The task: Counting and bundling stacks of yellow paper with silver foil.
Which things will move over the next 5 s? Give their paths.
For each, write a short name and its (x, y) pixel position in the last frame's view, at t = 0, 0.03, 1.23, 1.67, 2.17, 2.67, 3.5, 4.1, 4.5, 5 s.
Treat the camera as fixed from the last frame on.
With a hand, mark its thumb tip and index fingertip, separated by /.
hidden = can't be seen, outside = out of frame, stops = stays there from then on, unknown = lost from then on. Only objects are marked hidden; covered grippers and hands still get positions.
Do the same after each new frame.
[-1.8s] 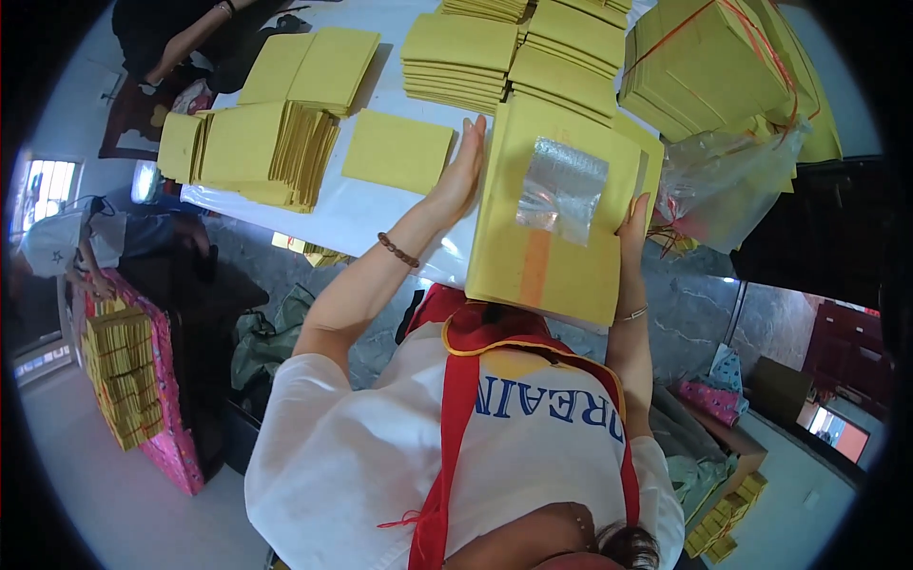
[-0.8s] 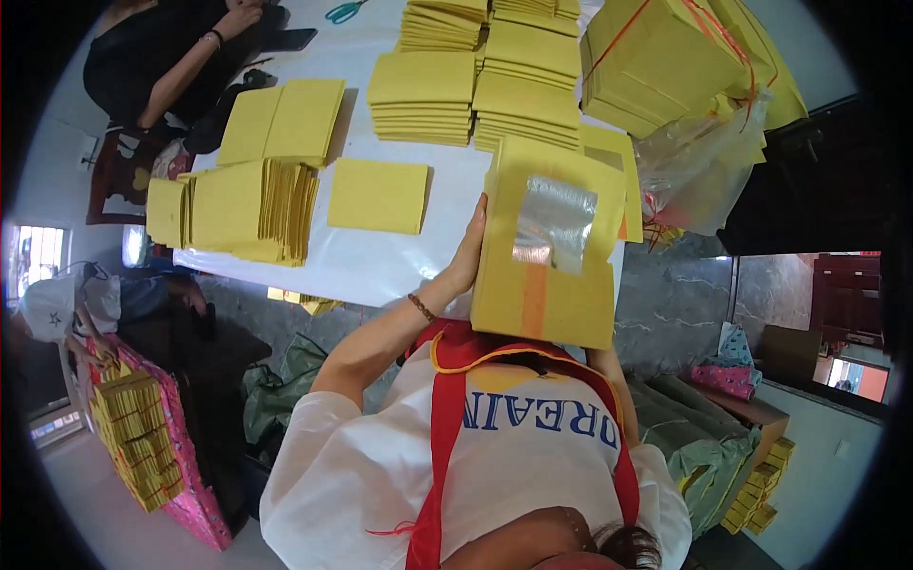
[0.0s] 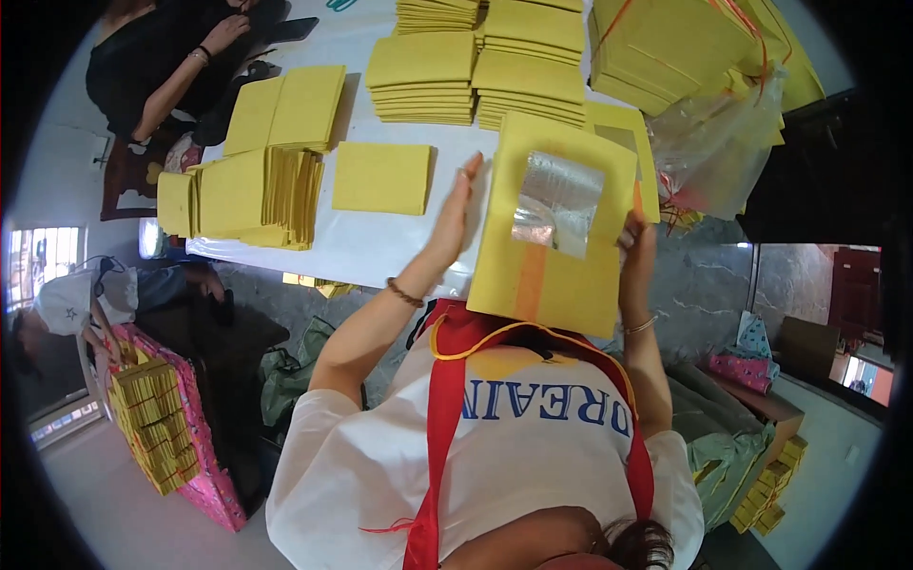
left hand: (465, 176)/(481, 157) (463, 174)/(475, 150) (518, 325)/(538, 273) (520, 312)/(520, 289) (519, 277)/(513, 273) (509, 269)/(506, 268) (515, 283)/(514, 272) (510, 276)/(510, 269) (522, 321)/(560, 275) (524, 300)/(549, 262)
right hand: (644, 227)/(625, 210) (654, 223)/(640, 205) (589, 242)/(567, 228) (572, 329)/(557, 288) (590, 319)/(569, 288) (589, 295)/(571, 270) (589, 303)/(573, 277) (594, 301)/(576, 277) (595, 280)/(577, 269) (601, 277)/(584, 259)

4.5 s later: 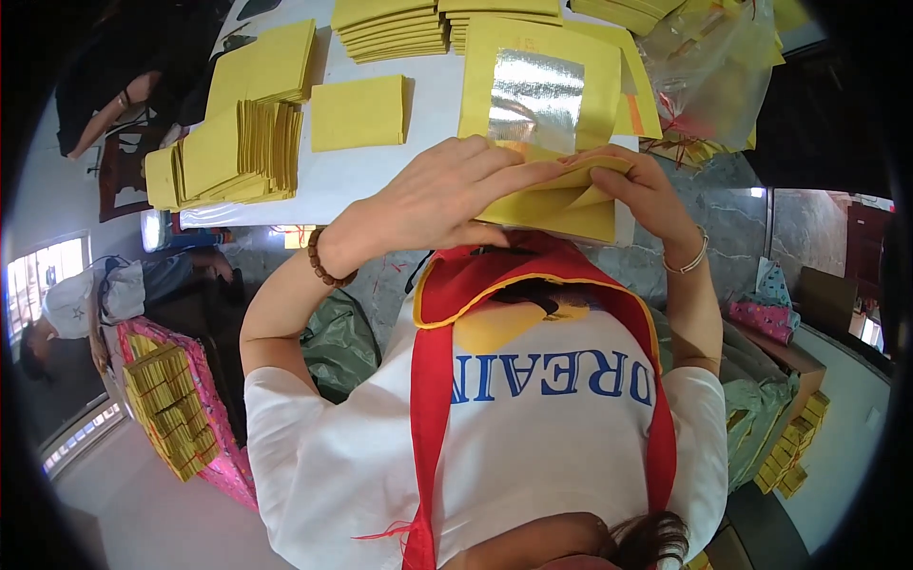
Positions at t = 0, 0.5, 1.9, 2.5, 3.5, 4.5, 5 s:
left hand: (510, 225)/(547, 164) (509, 200)/(533, 154) (493, 216)/(513, 187) (484, 180)/(490, 177) (475, 177)/(480, 174) (484, 180)/(487, 169) (481, 161)/(486, 155)
right hand: (593, 179)/(571, 170) (598, 172)/(576, 156) (595, 166)/(585, 154) (600, 163)/(584, 147) (577, 208)/(593, 115) (579, 193)/(602, 117) (577, 193)/(617, 146)

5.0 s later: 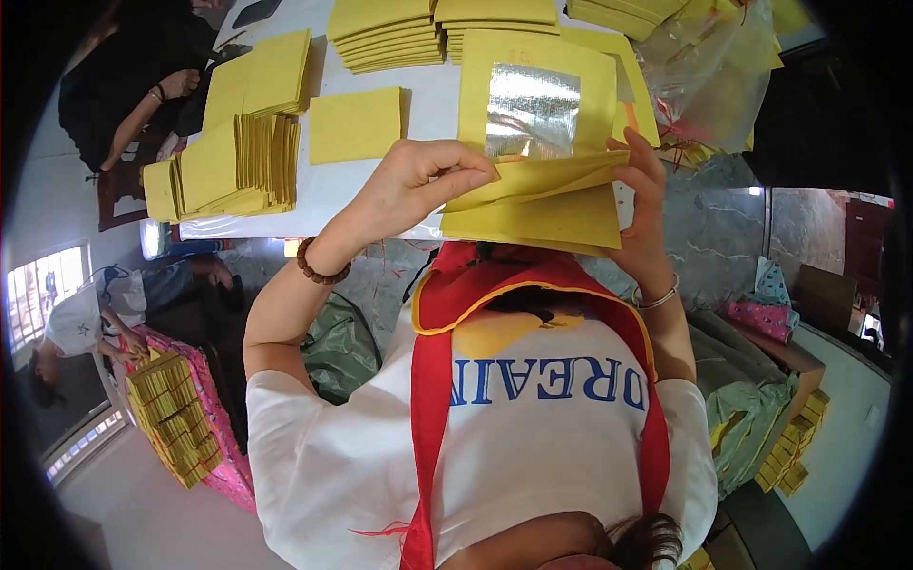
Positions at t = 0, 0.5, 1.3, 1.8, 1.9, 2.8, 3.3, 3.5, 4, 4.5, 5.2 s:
left hand: (479, 180)/(484, 173) (482, 183)/(484, 180) (480, 154)/(480, 161) (480, 155)/(478, 163) (480, 148)/(480, 159) (480, 159)/(480, 170) (475, 172)/(481, 178) (476, 179)/(478, 182) (476, 186)/(485, 184) (481, 208)/(500, 192) (486, 210)/(501, 197)
right hand: (574, 209)/(614, 163) (573, 229)/(592, 186) (580, 230)/(591, 199) (583, 229)/(586, 219) (581, 231)/(584, 225) (582, 237)/(592, 241) (582, 241)/(591, 246) (582, 242)/(591, 248) (593, 229)/(588, 223) (599, 231)/(588, 203) (591, 230)/(591, 219)

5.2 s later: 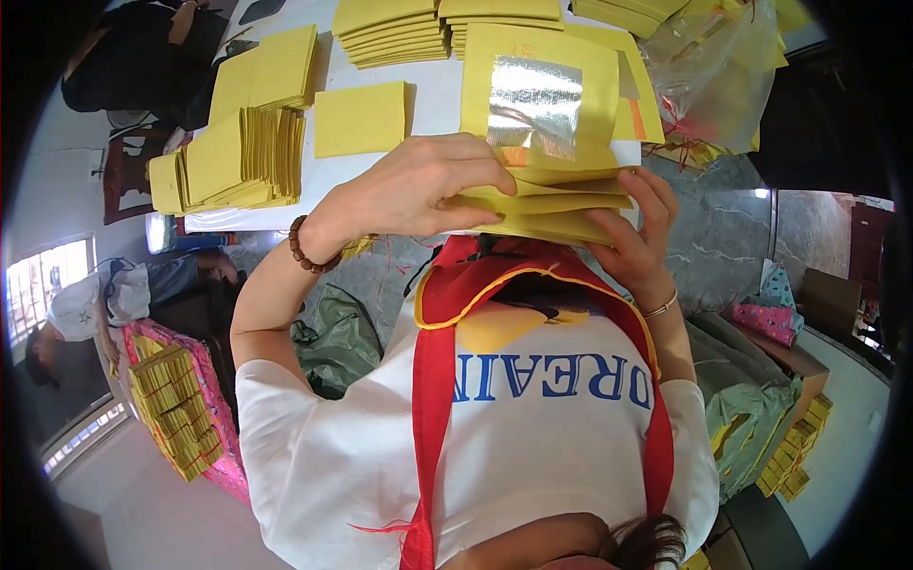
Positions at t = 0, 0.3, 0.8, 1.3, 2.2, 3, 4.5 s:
thin batch of yellow paper with silver foil: (535, 118) (535, 117) (539, 115) (535, 113) (538, 112) (534, 101) (539, 145)
left hand: (487, 201)/(503, 188) (488, 177)/(502, 161) (486, 170)/(502, 158) (482, 236)/(528, 193) (485, 169)/(492, 158) (486, 230)/(530, 178) (482, 174)/(495, 103)
right hand: (595, 224)/(593, 212) (592, 223)/(595, 210) (593, 163)/(611, 138) (576, 168)/(581, 151) (603, 171)/(602, 144) (581, 146)/(580, 127) (589, 173)/(600, 158)

